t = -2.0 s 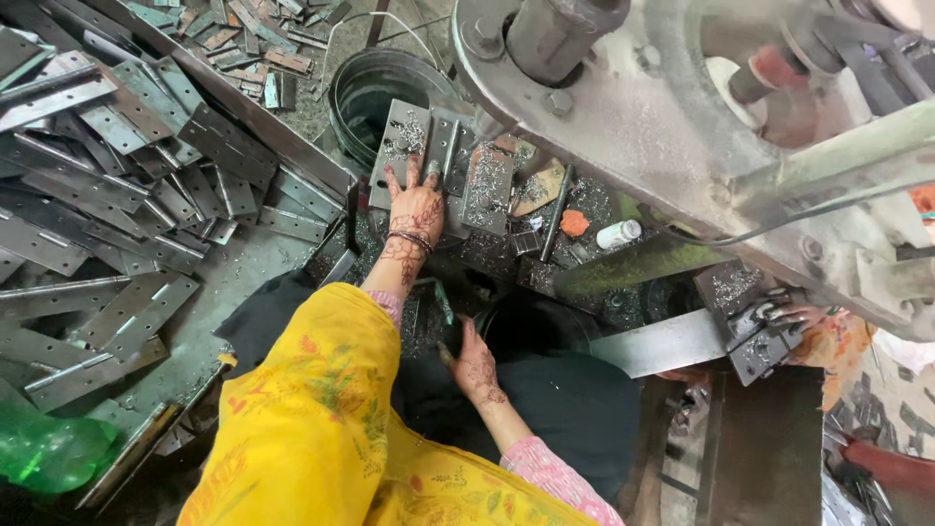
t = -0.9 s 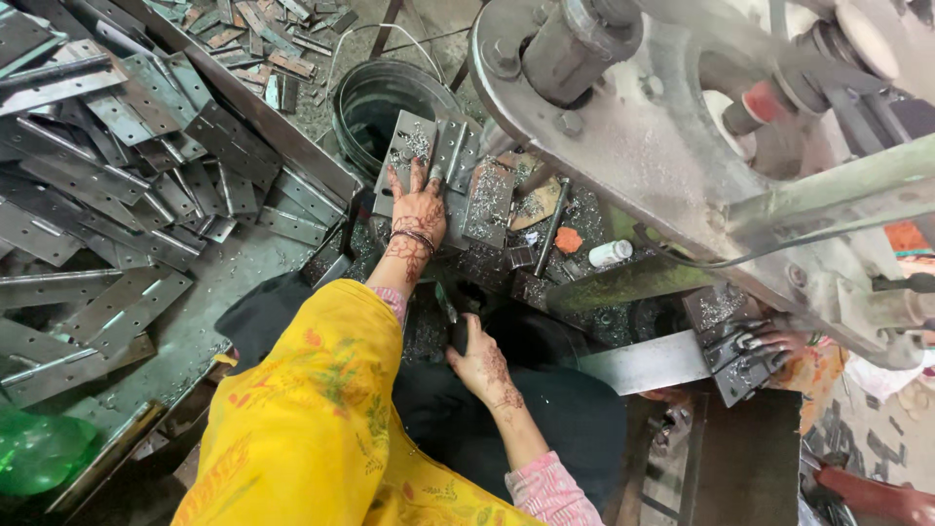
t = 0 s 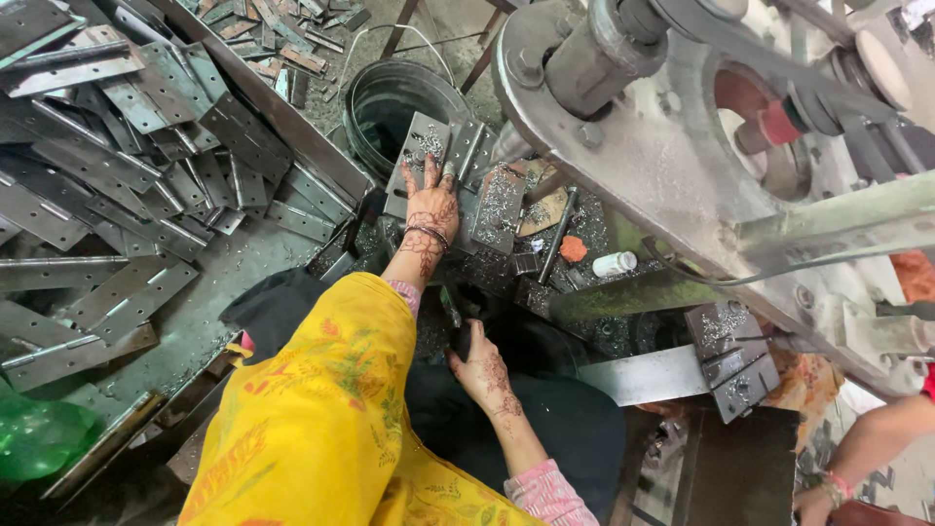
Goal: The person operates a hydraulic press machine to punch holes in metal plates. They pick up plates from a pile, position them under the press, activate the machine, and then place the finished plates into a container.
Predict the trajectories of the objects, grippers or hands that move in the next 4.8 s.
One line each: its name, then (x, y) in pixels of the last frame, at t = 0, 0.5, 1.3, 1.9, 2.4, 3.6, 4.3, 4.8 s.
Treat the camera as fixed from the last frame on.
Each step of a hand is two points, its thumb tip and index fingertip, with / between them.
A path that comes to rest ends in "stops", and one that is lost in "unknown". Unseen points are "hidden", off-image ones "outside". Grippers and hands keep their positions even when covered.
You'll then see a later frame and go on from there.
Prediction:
steel hinge with holes: (469, 155) (476, 147) (463, 153) (463, 153) (463, 153) (465, 132) (465, 128) (470, 122)
steel hinge with holes: (111, 316) (111, 316) (98, 334) (176, 267) (472, 224) (457, 184) (456, 184) (460, 172)
left hand: (449, 198)/(449, 180) (452, 200)/(451, 186) (149, 288)/(137, 266) (200, 269)/(162, 245) (441, 271)/(455, 233) (445, 234)/(445, 224) (442, 233)/(441, 224) (444, 217)/(444, 209)

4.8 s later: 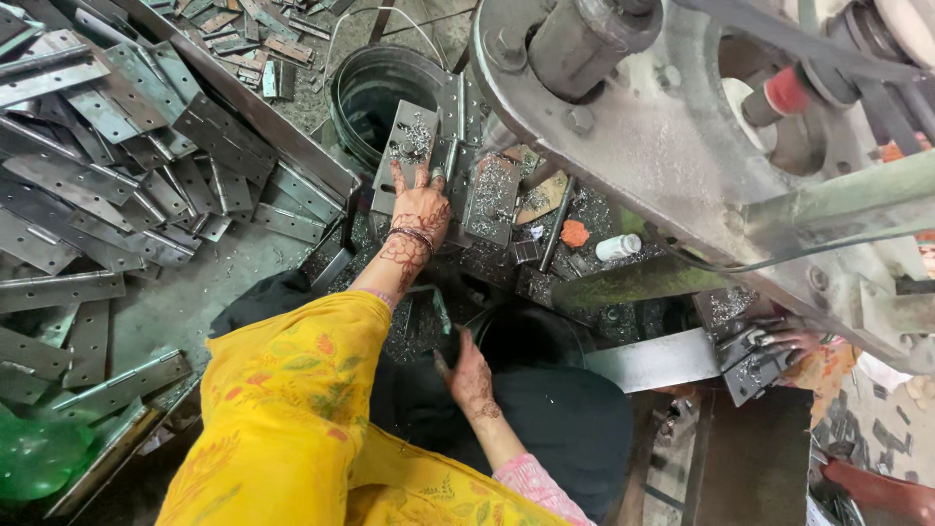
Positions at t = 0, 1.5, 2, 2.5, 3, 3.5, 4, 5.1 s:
bent metal lever with black grip: (446, 326) (438, 325) (445, 311) (431, 332) (443, 328) (451, 322) (464, 322) (456, 319)
steel hinge with holes: (449, 168) (445, 150) (446, 141) (445, 150) (435, 179) (439, 210) (463, 263) (446, 211)
left hand: (437, 212)/(438, 203) (432, 195)/(431, 184) (427, 197)/(427, 178) (425, 190)/(425, 176) (416, 234)/(414, 221) (421, 256)/(422, 245) (427, 242)/(433, 222) (426, 247)/(427, 240)
right hand: (436, 353)/(460, 321) (429, 355)/(451, 322) (438, 345)/(459, 310) (421, 358)/(445, 328) (439, 368)/(460, 332) (445, 362)/(471, 325) (474, 313)/(496, 285) (450, 336)/(470, 282)

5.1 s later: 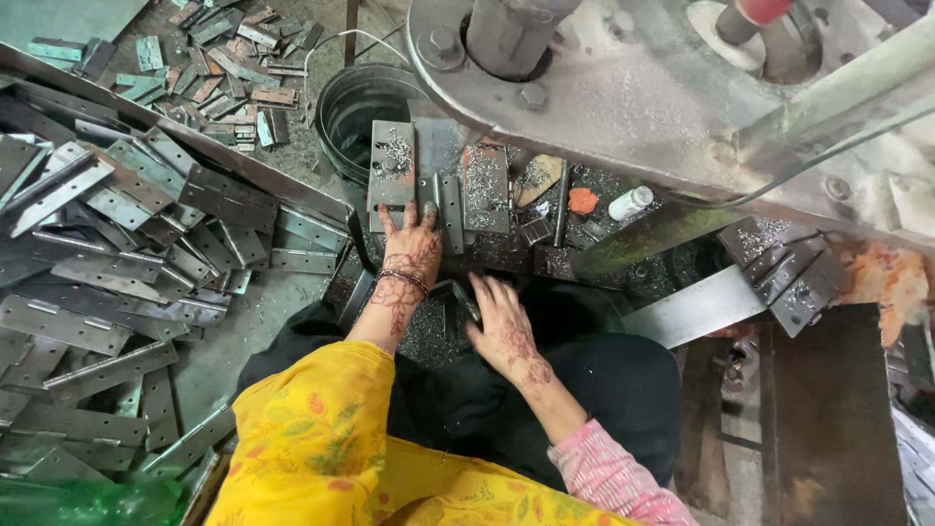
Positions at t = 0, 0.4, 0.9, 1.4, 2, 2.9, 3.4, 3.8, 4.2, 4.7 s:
bent metal lever with black grip: (470, 310) (477, 318) (467, 332) (471, 320) (469, 316) (467, 321) (463, 317) (462, 329) (470, 320) (463, 313)
steel hinge with holes: (440, 212) (444, 207) (441, 197) (433, 184) (435, 171) (438, 156) (435, 147) (438, 143) (435, 144) (433, 149)
left hand: (429, 250)/(430, 243) (425, 244)/(434, 237) (424, 237)/(430, 227) (427, 224)/(424, 212) (432, 217)/(429, 215) (428, 210)/(425, 196) (425, 200)/(422, 191) (428, 200)/(425, 187) (420, 205)/(415, 193) (226, 266)/(192, 249)
right hand: (468, 326)/(474, 272) (476, 359)/(489, 305) (460, 357)/(477, 319) (468, 355)/(482, 313) (471, 356)/(482, 312) (468, 358)/(478, 313) (463, 354)/(474, 311) (455, 357)/(470, 320) (463, 353)/(477, 312) (467, 353)/(475, 312)

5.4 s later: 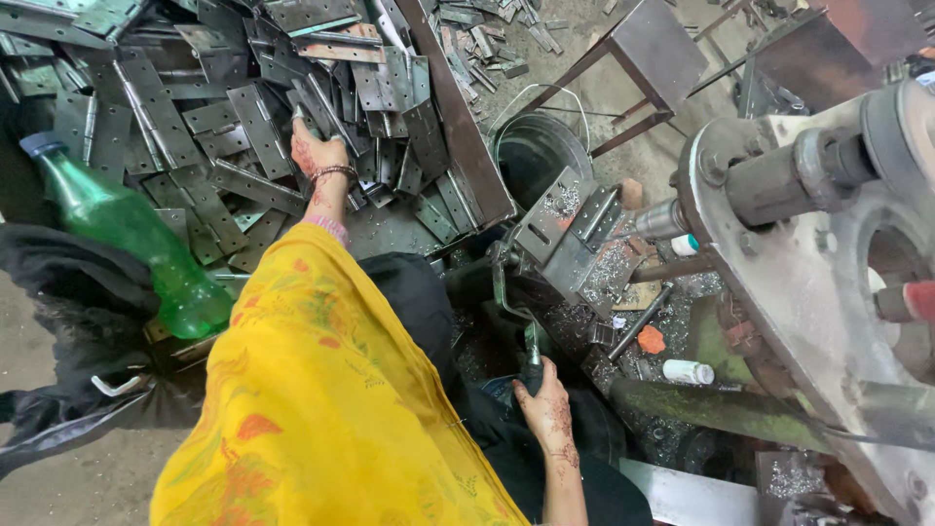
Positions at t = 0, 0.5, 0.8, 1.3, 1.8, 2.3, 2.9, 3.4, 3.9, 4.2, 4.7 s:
bent metal lever with black grip: (532, 351) (536, 352) (537, 345) (540, 343) (520, 356) (536, 341) (523, 347) (511, 355) (532, 346) stops
steel hinge with holes: (596, 216) (596, 216) (596, 216) (603, 202) (614, 200) (613, 189) hidden hidden hidden hidden hidden
steel hinge with holes: (314, 117) (394, 195) (543, 228) (569, 255) (577, 249) (580, 234) (586, 227) (587, 226) (595, 208) stops
left hand: (333, 136)/(297, 112) (377, 204)/(367, 163) (521, 219)/(527, 186) (544, 284)/(558, 264) (549, 272)/(562, 261) (556, 262)/(555, 253) (560, 251)/(560, 242) (560, 247)/(563, 241) (564, 238)/(570, 224) stops
right hand: (516, 383)/(541, 355) (515, 380)/(544, 352) (517, 374)/(548, 346) (521, 373)/(551, 342) (500, 376)/(533, 354) (517, 373)/(544, 345) (503, 369)/(535, 346) (490, 372)/(521, 353) (515, 376)/(542, 348) (499, 369)/(530, 346) (507, 371)/(537, 346)

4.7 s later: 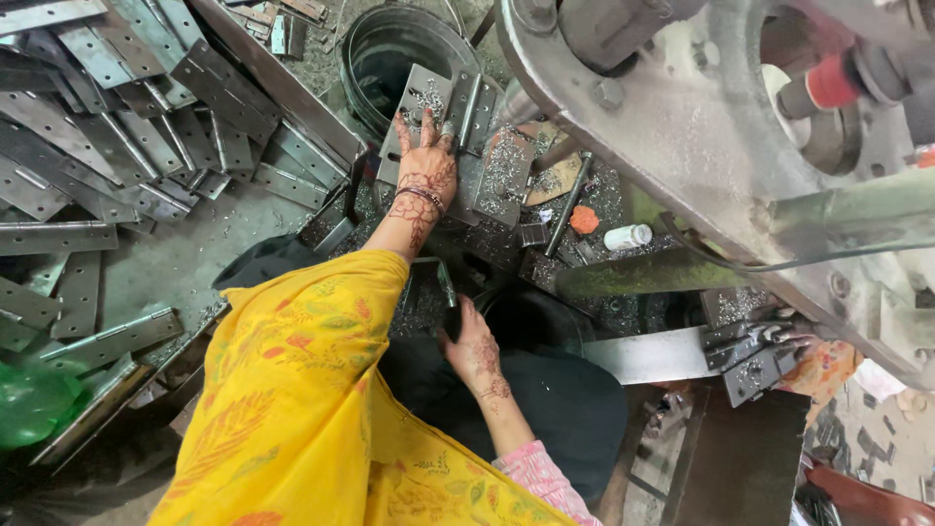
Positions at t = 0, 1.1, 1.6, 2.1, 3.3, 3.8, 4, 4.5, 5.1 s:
steel hinge with holes: (470, 113) (452, 190) (467, 204) (490, 200) (458, 180) (456, 176) (459, 168) (458, 152) (471, 129)
left hand: (447, 164)/(446, 148) (428, 227)/(430, 210) (448, 205)/(457, 185) (440, 167)/(444, 149) (437, 206)/(441, 197) (439, 206)/(442, 193) (439, 204)/(441, 192) (442, 194)/(441, 177) (456, 174)/(454, 167)
right hand: (437, 332)/(461, 295) (443, 333)/(467, 292) (467, 293)/(487, 266) (505, 242)/(518, 224) (436, 337)/(462, 295) (425, 334)/(451, 301) (427, 331)/(452, 298) (425, 340)/(450, 305) (447, 333)/(469, 292)

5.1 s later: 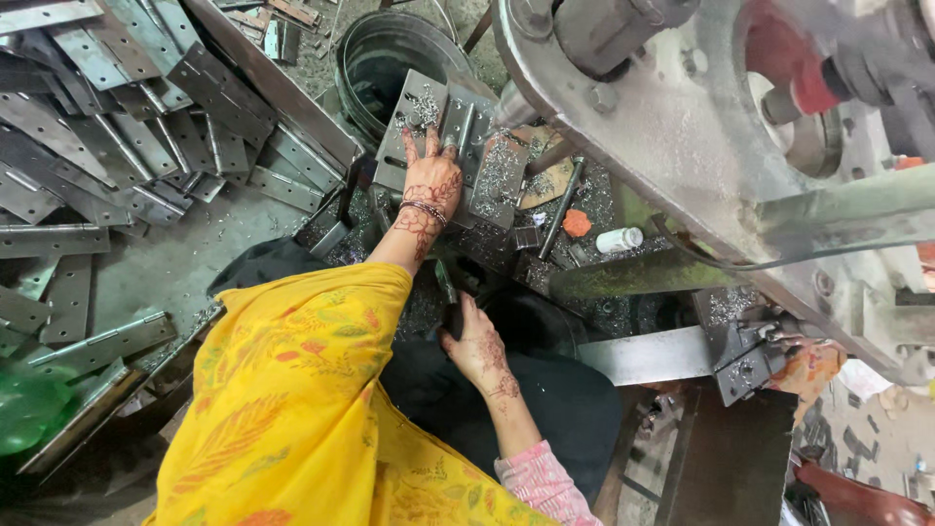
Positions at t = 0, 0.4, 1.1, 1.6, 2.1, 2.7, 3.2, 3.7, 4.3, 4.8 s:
bent metal lever with black grip: (451, 298) (434, 308) (432, 309) (440, 315) (403, 281) (446, 305) stops
steel hinge with holes: (466, 131) (467, 134) (464, 114) (441, 137) stops
steel hinge with holes: (107, 346) (107, 346) (107, 346) (107, 346) (107, 346) (113, 347) (172, 298) (163, 308) (163, 304) (184, 265)
left hand: (451, 176)/(448, 169) (441, 186)/(440, 174) (442, 172)/(441, 153) (440, 235)/(437, 221) (423, 383)/(419, 365) (150, 340)/(157, 321) (225, 288)/(221, 259) (152, 363)/(151, 350) (174, 321)/(171, 302) (133, 281)/(114, 241)
right hand: (442, 334)/(464, 293) (421, 336)/(446, 303) (419, 336)/(442, 301) (429, 350)/(450, 310) (435, 338)/(442, 313) (439, 342)/(456, 304) stops

